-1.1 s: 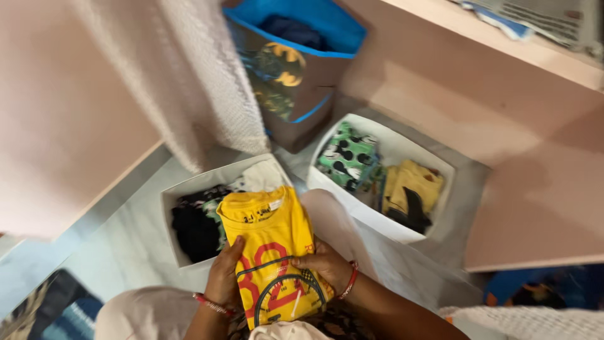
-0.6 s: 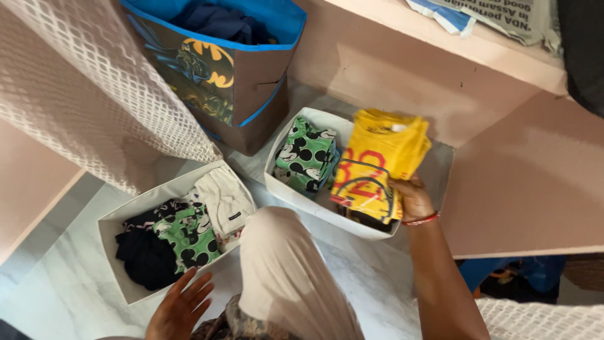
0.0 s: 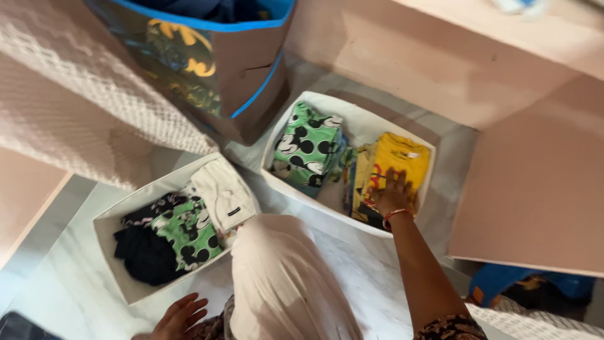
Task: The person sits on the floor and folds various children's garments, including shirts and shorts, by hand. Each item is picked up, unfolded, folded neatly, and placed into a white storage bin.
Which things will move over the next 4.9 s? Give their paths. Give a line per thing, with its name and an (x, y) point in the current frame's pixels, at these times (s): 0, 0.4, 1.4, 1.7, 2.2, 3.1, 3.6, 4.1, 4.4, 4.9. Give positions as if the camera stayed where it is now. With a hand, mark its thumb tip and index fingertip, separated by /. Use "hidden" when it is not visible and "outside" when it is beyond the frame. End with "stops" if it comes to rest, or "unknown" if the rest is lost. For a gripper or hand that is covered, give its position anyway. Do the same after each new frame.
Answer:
yellow printed T-shirt: (398, 172) (409, 167) (415, 168) stops
green Mickey Mouse garment: (191, 233) (191, 233) (191, 233) (191, 233) (185, 228) (260, 267) (290, 289) (298, 281) (303, 271) (288, 287)
left hand: (189, 299)/(195, 294) (200, 292)/(207, 284) (200, 258)/(197, 259) (200, 258)/(193, 259) (202, 225)/(203, 228) (197, 300)/(206, 274) (231, 325)/(240, 277) (222, 337)/(242, 280) (219, 330)/(237, 281) (254, 330)/(247, 316)
right hand: (372, 190)/(394, 170) (372, 198)/(391, 173) (292, 231)/(283, 215) (314, 228)/(301, 215) (295, 231)/(285, 217) (294, 271)/(294, 244) outside/(256, 290) (280, 324)/(255, 286) (321, 266)/(317, 257) (283, 305)/(276, 280)

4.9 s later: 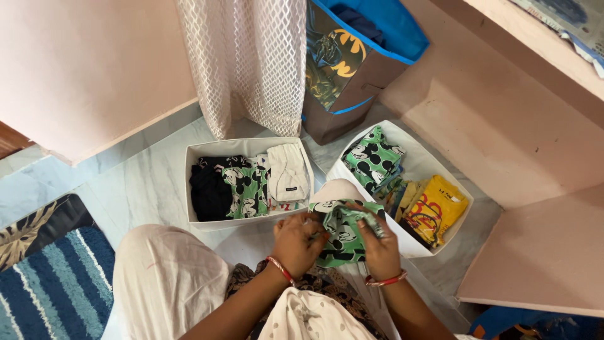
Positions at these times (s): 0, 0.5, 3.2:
green Mickey Mouse garment: (345, 229) (378, 216) (381, 228)
green Mickey Mouse garment: (245, 191) (245, 191) (256, 176)
left hand: (328, 237)/(321, 230) (334, 210)/(330, 201) (264, 179)/(263, 178)
right hand: (360, 222)/(355, 208) (408, 211)/(411, 198) unknown

